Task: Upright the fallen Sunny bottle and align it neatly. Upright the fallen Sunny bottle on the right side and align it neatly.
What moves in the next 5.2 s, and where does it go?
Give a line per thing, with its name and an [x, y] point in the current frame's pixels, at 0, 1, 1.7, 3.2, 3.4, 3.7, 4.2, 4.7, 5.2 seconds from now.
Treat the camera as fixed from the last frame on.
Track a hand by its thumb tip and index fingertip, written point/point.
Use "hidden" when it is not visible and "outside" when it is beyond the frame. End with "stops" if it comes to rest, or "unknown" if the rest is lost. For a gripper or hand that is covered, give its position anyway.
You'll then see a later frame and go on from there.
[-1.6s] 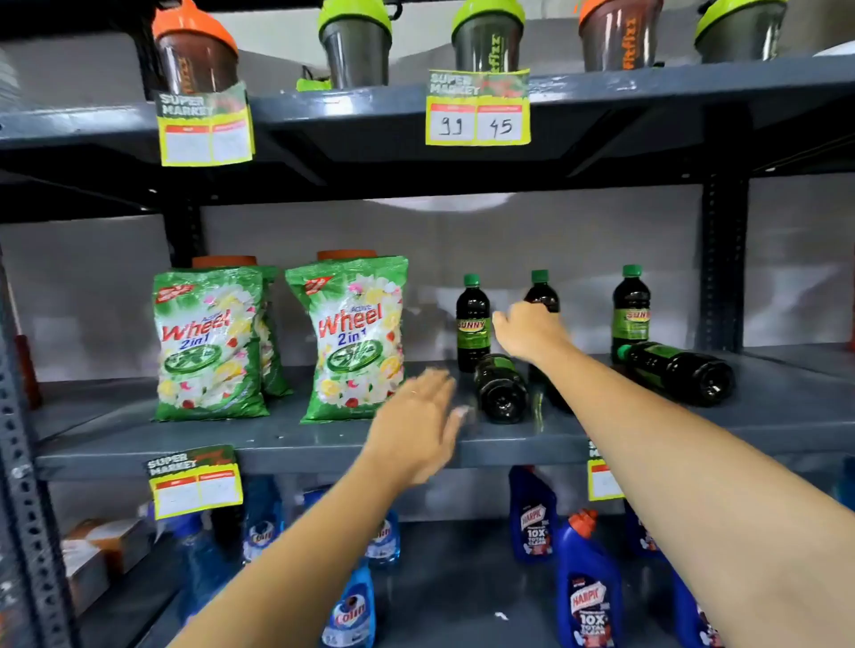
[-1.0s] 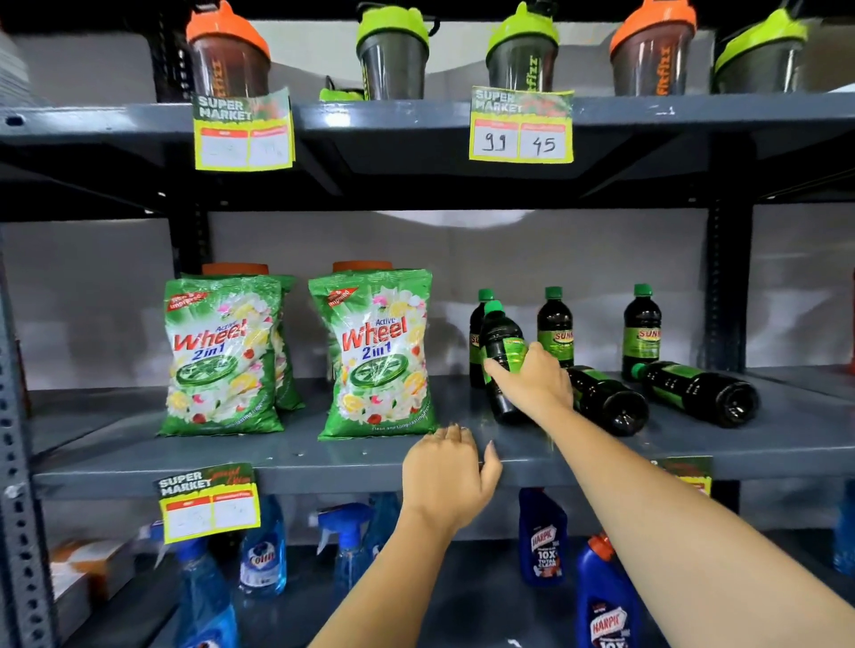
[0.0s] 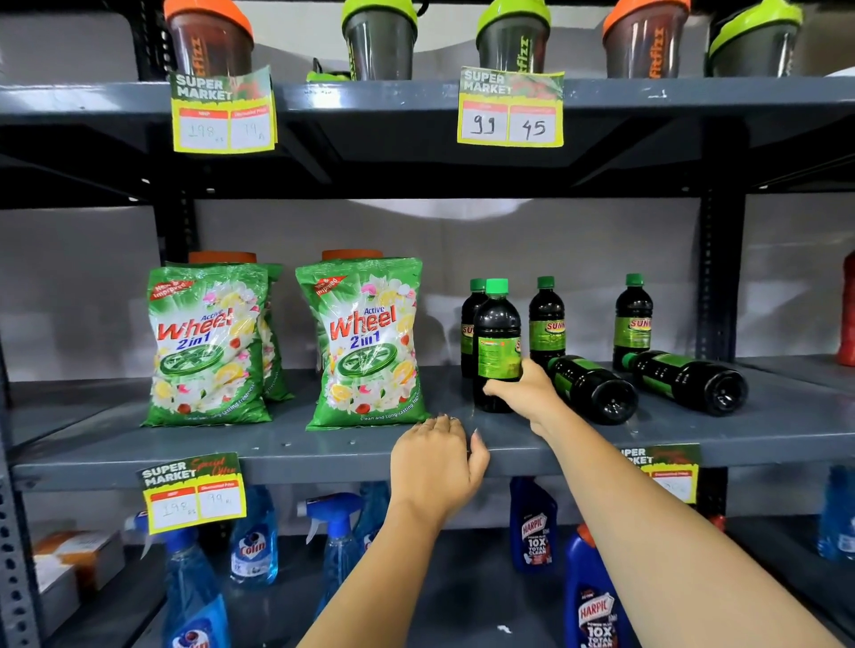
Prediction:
dark Sunny bottle with green cap: [497, 350] [492, 348] [506, 363] stops
dark Sunny bottle with green cap: [589, 387] [589, 387] [589, 387] [593, 340] [591, 343] [589, 345] [589, 344] [589, 344] [607, 356]
left hand: [471, 433]/[453, 454] [470, 434]/[453, 455] [472, 435]/[452, 459] [605, 441]/[585, 436] [605, 441]/[584, 434] [608, 439]/[585, 433] [606, 442]/[586, 431] [603, 442]/[580, 430] [609, 437]/[576, 437]
right hand: [482, 390]/[496, 371] [468, 383]/[505, 360] [486, 404]/[520, 378] [566, 367]/[585, 351] [565, 381]/[592, 352] [574, 385]/[578, 366] [575, 386]/[587, 361] [573, 386]/[587, 361] [596, 406]/[592, 372]

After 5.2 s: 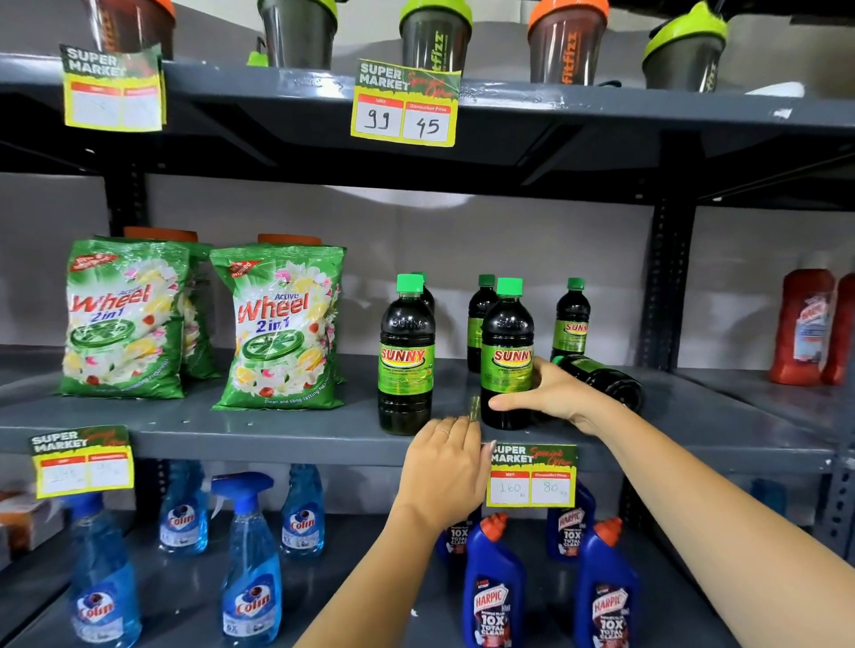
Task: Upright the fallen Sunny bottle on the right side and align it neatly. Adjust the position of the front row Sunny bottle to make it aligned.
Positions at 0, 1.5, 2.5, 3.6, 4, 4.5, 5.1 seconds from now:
dark Sunny bottle with green cap: [601, 381] [613, 346] [611, 346] [641, 359] [655, 366] stops
left hand: [490, 436]/[471, 434] [618, 437]/[575, 447] [617, 433]/[580, 447] [623, 435]/[579, 438] [616, 434]/[578, 434] [441, 383]/[382, 361] [432, 414]/[386, 395]
right hand: [489, 405]/[501, 372] [598, 367]/[613, 365] [598, 384]/[618, 352] [621, 403]/[647, 378] [637, 411]/[667, 381] [526, 409]/[543, 365] [508, 420]/[521, 377]

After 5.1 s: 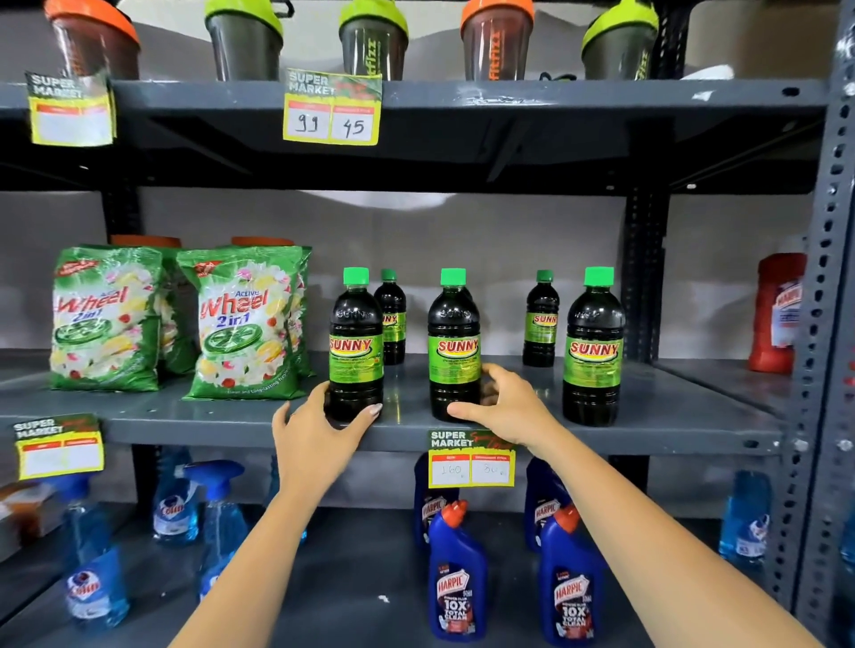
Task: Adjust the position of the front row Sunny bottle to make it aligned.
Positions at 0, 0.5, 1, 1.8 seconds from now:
left hand: [374, 400]/[335, 383] [380, 406]/[333, 380] [458, 395]/[416, 356] [483, 406]/[454, 394]
right hand: [448, 405]/[469, 365] [451, 406]/[467, 370] [587, 357]/[648, 325] [567, 415]/[598, 368]

